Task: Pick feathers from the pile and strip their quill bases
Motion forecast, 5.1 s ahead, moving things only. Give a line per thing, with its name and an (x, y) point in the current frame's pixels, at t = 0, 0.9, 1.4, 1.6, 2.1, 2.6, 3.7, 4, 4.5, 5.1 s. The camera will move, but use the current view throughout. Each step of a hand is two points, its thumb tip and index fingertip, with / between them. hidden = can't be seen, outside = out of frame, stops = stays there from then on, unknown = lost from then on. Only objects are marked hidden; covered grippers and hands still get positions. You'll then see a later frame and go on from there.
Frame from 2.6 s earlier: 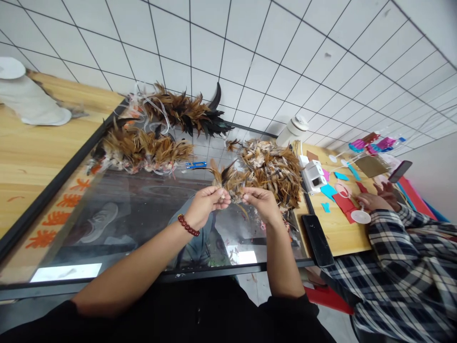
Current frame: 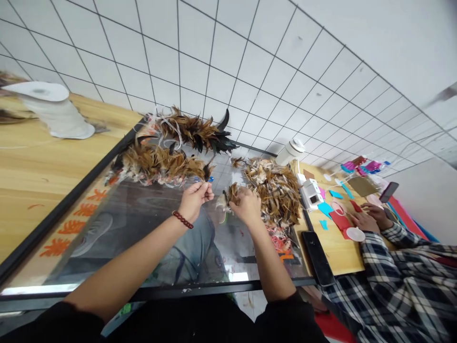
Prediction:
small bunch of brown and black feathers: (206, 174) (202, 175) (202, 175) (202, 174) (202, 175) (202, 174) (215, 183) (219, 186) (207, 181) (209, 182)
left hand: (211, 182)/(210, 186) (207, 183)/(207, 187) (207, 183)/(207, 187) (207, 183)/(207, 187) (207, 184)/(207, 188) (208, 184)/(206, 188) (220, 193)/(221, 196) (225, 199)/(225, 201) (214, 190)/(213, 192) (216, 191)/(216, 194)
right hand: (230, 201)/(235, 200) (243, 203)/(244, 208) (239, 205)/(238, 206) (243, 203)/(241, 202) (244, 205)/(242, 206) (243, 206)/(247, 197) (235, 200)/(235, 201) (223, 202)/(224, 205) (236, 213)/(234, 213) (243, 202)/(242, 202)

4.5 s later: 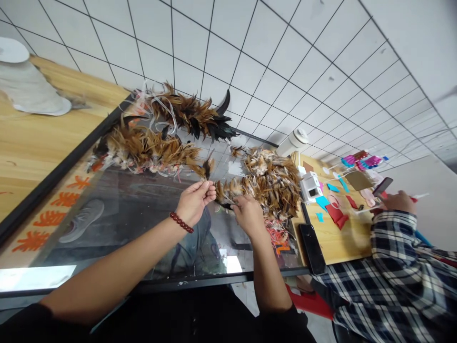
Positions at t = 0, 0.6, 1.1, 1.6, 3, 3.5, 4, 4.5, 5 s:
small bunch of brown and black feathers: (206, 171) (208, 172) (221, 181) (211, 174) (217, 181) (203, 169) (217, 178) (226, 194) (212, 173)
left hand: (213, 181)/(212, 184) (215, 182)/(215, 185) (228, 195)/(227, 199) (219, 187)/(218, 189) (225, 194)/(224, 196) (213, 183)/(212, 185) (223, 189)/(220, 194) (228, 208)/(223, 210) (219, 185)/(216, 189)
right hand: (235, 205)/(233, 205) (244, 194)/(242, 194) (227, 199)/(225, 204) (242, 196)/(239, 197) (229, 201)/(229, 192) (224, 209)/(224, 204) (228, 206)/(224, 206) (228, 207)/(227, 209) (242, 202)/(240, 200)

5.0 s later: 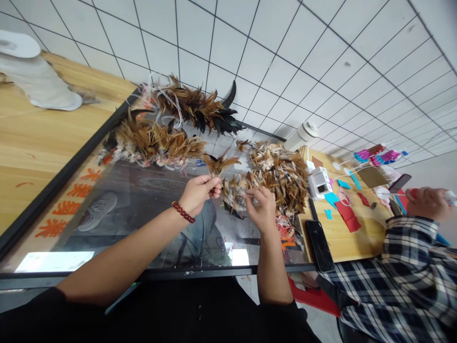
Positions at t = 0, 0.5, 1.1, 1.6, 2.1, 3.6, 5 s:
small bunch of brown and black feathers: (216, 166) (214, 164) (217, 165) (228, 180) (232, 186) (225, 177) (208, 165)
left hand: (224, 179)/(221, 183) (221, 177)/(219, 180) (224, 181)/(224, 182) (232, 193)/(233, 195) (235, 196)/(232, 200) (233, 189)/(230, 191) (215, 178)/(216, 179)
right hand: (247, 196)/(245, 194) (271, 194)/(268, 191) (255, 189)/(258, 190) (236, 186)/(239, 189) (241, 185)/(243, 186) (236, 197)/(232, 200) (248, 214)/(247, 212)

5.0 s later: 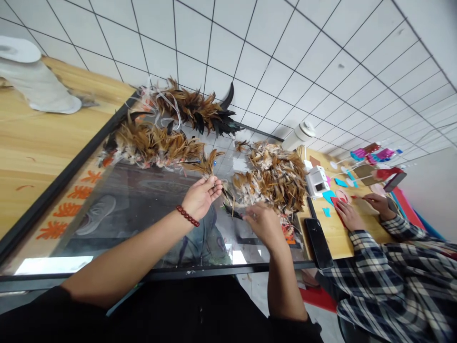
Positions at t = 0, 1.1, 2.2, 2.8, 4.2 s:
small bunch of brown and black feathers: (207, 166) (207, 165) (223, 175) (203, 160) (215, 169)
black feather: (229, 201) (225, 190) (229, 174) hidden hidden
dark slender feather: hidden hidden hidden (226, 194) (234, 183)
left hand: (214, 178)/(215, 179) (216, 178)/(215, 179) (229, 186)/(227, 189) (210, 171)/(210, 175) (221, 183)/(222, 185)
right hand: (247, 213)/(246, 212) (230, 196)/(230, 198) (232, 184)/(229, 182) (235, 198)/(234, 201) (235, 185)/(235, 188)

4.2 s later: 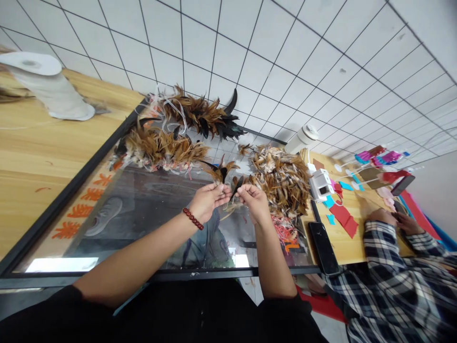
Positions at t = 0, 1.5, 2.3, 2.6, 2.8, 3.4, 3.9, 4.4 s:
small bunch of brown and black feathers: (220, 172) (228, 176) (233, 185) (235, 186) (235, 184) (235, 181) (235, 181) (231, 182)
dark slender feather: (238, 186) (235, 176) hidden hidden hidden hidden hidden hidden
left hand: (226, 186)/(226, 188) (233, 189)/(228, 194) (233, 200)/(228, 206) (231, 198)/(227, 205) (231, 197)/(226, 203) (231, 193)/(227, 199) (232, 202)/(231, 199) (228, 192)/(225, 198)
right hand: (239, 188)/(239, 191) (232, 192)/(230, 192) (232, 191)/(230, 200) (232, 191)/(230, 200) (231, 190)/(232, 201) (231, 186)/(230, 195) stops

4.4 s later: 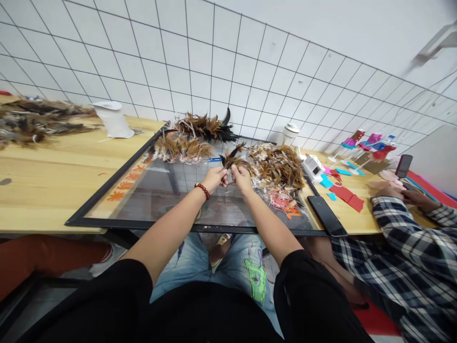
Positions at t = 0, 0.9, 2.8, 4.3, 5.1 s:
small bunch of brown and black feathers: (230, 162) (222, 169) (207, 180) (210, 174) (212, 175)
left hand: (229, 171)/(227, 175) (222, 165)/(221, 166) (212, 158)/(210, 163) (211, 157)/(210, 163) (217, 160)/(215, 166)
right hand: (232, 166)/(231, 173) (222, 168)/(223, 175) (259, 158)/(257, 160) (218, 159)/(218, 161) (220, 160)/(219, 163)

